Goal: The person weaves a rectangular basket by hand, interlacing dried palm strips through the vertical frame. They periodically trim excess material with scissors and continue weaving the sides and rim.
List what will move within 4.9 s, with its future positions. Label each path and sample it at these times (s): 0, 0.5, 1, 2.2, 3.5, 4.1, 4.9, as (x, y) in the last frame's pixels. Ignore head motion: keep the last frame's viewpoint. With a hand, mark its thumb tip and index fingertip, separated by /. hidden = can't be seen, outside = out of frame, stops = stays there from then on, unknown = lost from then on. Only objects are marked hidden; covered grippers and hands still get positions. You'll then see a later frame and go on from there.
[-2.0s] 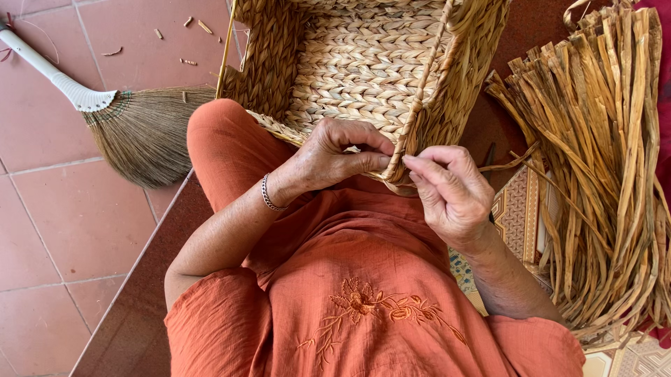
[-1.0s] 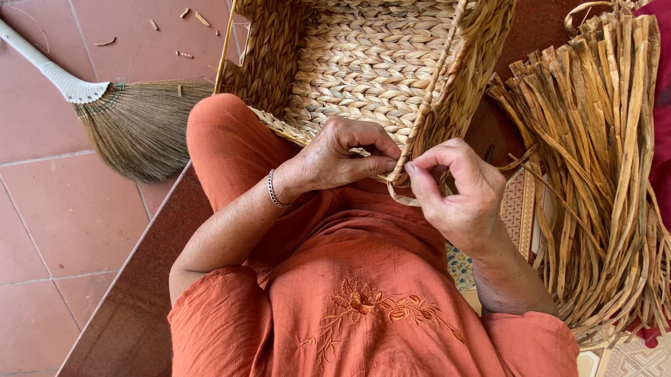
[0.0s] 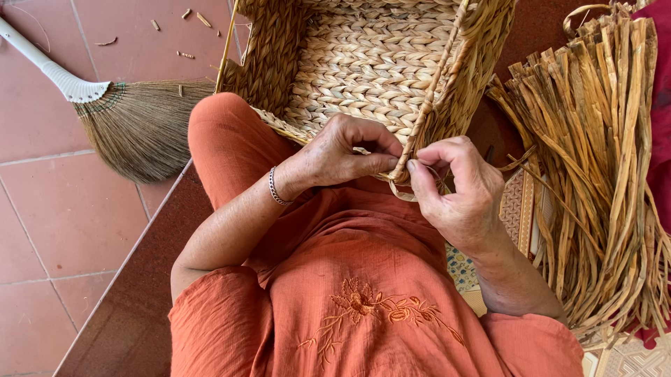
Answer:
rectangular woven basket: (365, 71) (369, 73) (381, 66) (378, 69) (373, 70) (376, 69) (378, 68)
thin binding strip: (397, 193) (395, 175) (390, 107) (405, 146) (420, 117) (414, 125) (430, 102)
left hand: (394, 163)/(398, 152) (374, 124)/(368, 122) (367, 59)/(366, 62) (395, 143)/(397, 142) (407, 124)/(408, 118) (411, 139)/(400, 140) (409, 156)/(394, 143)
right hand: (413, 161)/(427, 155) (397, 196)/(419, 152) (417, 166)/(423, 153) (412, 155)/(419, 142) (448, 88)/(452, 95) (430, 128)/(430, 114) (431, 101)/(443, 109)

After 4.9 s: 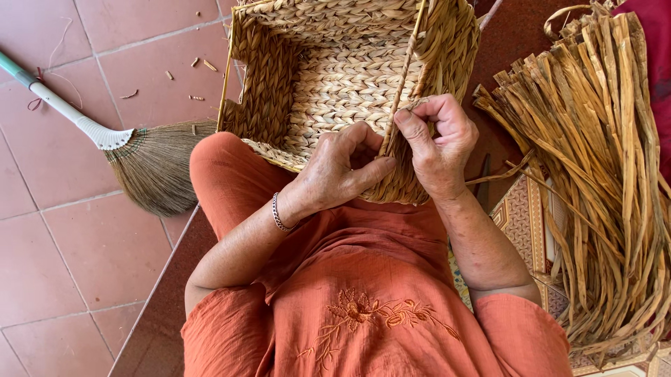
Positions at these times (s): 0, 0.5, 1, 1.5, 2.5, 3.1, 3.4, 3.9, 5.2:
rectangular woven basket: (348, 89) (342, 88) (343, 90) (343, 92) (343, 92) (339, 93) (340, 94) (340, 79) (320, 88)
thin binding strip: (402, 113) (399, 103) (383, 130) (380, 147) (388, 143) (389, 144) (391, 146) (381, 136) (375, 139)
left hand: (388, 165)/(374, 155) (372, 104)/(386, 85) (372, 134)/(366, 136) (364, 158)/(373, 160) (378, 150)/(385, 131) (372, 160)/(383, 136) (370, 161)/(381, 141) (375, 146)/(375, 152) (375, 158)/(374, 150)
right hand: (400, 112)/(415, 118) (392, 115)/(401, 109) (390, 127)/(389, 126) (393, 161)/(392, 135) (394, 161)/(398, 130) (399, 163)/(405, 148) (396, 160)/(400, 149) (390, 150)/(392, 139) (386, 142)/(385, 130)

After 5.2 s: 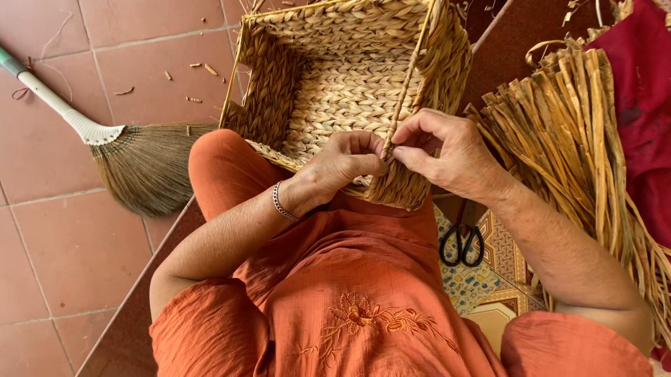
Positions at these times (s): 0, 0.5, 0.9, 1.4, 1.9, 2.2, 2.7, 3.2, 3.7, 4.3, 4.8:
rectangular woven basket: (344, 96) (349, 94) (337, 94) (344, 94) (358, 97) (361, 98) (362, 98) (361, 93) (393, 84) (416, 92) (450, 94)
thin binding strip: (388, 150) (391, 146) (389, 144) (389, 150) (381, 145) (375, 144) hidden hidden hidden hidden hidden
left hand: (385, 168)/(385, 160) (384, 150)/(387, 158) (384, 149)/(388, 151) (387, 154)/(390, 134) (385, 181)/(377, 135) (379, 180)/(371, 137) (347, 147)/(352, 112) (355, 174)/(339, 150) (375, 145)/(359, 148) (367, 146)/(366, 109) (400, 199)/(412, 198)
right hand: (399, 153)/(399, 141) (402, 151)/(401, 141) (396, 148)/(394, 139) (396, 163)/(399, 153) (382, 161)/(384, 142) (380, 158)/(391, 136) (418, 150)/(432, 133) (385, 190)/(442, 130) (426, 164)/(457, 116) (557, 153)/(570, 152) (525, 162)/(539, 165)

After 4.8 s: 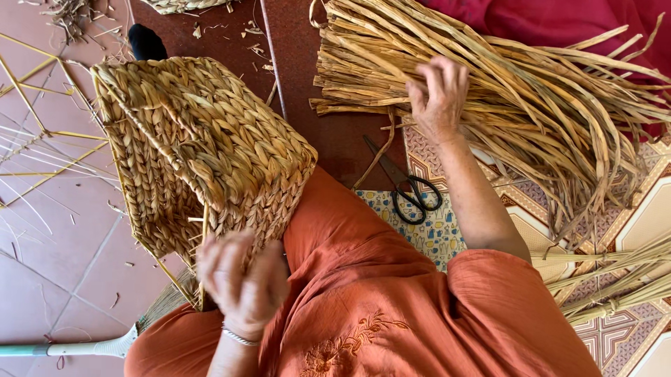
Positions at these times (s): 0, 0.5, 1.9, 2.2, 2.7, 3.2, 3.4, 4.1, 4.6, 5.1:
long dried palm strip: hidden hidden hidden hidden hidden hidden (421, 100) (275, 175) (246, 203) (279, 219)
left hand: (272, 244)/(274, 238) (332, 236)/(339, 224) (339, 232)/(345, 223) (341, 233)/(345, 223) (340, 234)/(346, 225) (344, 233)/(349, 224) (358, 213)/(351, 187) (112, 238)/(145, 222) outside (120, 348)/(132, 331)
right hand: (408, 81)/(420, 72) (387, 149)/(395, 131) (431, 80)/(441, 65) (394, 111)/(392, 109) (396, 106)/(403, 107) (392, 103)/(395, 105) (396, 101)/(395, 102) (413, 129)/(422, 120) (418, 109)/(422, 110) (452, 100)/(453, 98)

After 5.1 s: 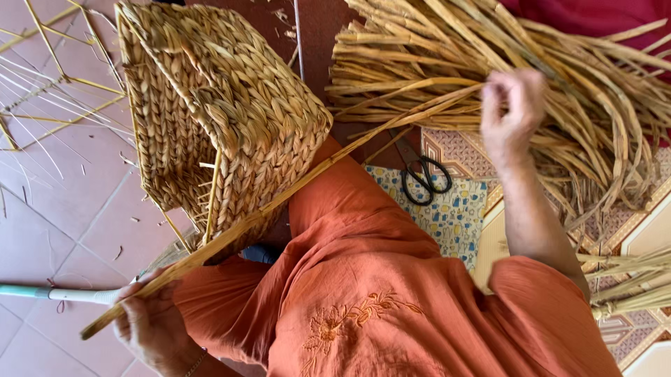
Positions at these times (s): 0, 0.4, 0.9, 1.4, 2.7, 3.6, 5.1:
black-handled scissors: (415, 168) (415, 166) (423, 168) (418, 162) (405, 171) (409, 145) hidden
long dried palm strip: (288, 194) (294, 204) (298, 202) (291, 204) (298, 197) (271, 208) (247, 238)
left hand: (125, 306)/(138, 291) (130, 293)/(135, 280) (177, 266)/(175, 250) (152, 305)/(153, 304) (358, 152)/(355, 148) (344, 195)/(339, 182) (237, 223)/(226, 216)
right hand: (485, 82)/(486, 80) (414, 190)/(419, 181) (370, 185)/(375, 183) (427, 183)/(431, 164) (418, 177)/(400, 166) (416, 157)/(418, 138) (225, 214)/(223, 203)

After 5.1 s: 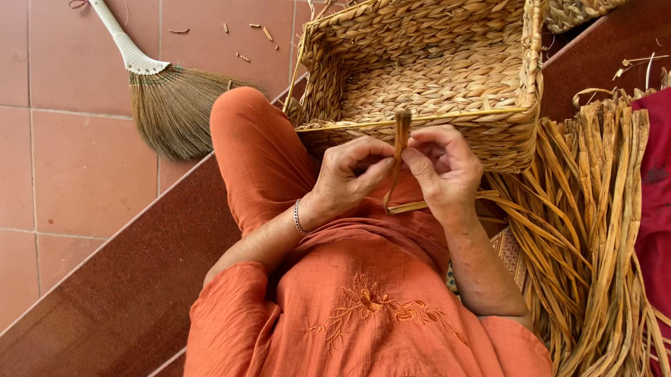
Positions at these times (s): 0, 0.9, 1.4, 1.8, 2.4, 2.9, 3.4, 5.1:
long dried palm strip: (396, 183) (408, 213) (397, 213) (398, 209) (440, 172) (429, 192) (435, 183) hidden
left hand: (391, 163)/(392, 151) (381, 161)/(387, 159) (391, 162)/(389, 153) (392, 168)/(389, 160) (271, 99)/(273, 101) (236, 97)/(238, 93) (233, 99)/(233, 89) (436, 138)/(442, 126)
right hand: (407, 153)/(415, 145) (411, 159)/(407, 159) (406, 167)/(408, 159) (408, 166)/(413, 166) (609, 225)/(599, 230) (655, 301)/(646, 295) (631, 284)/(632, 272) unknown

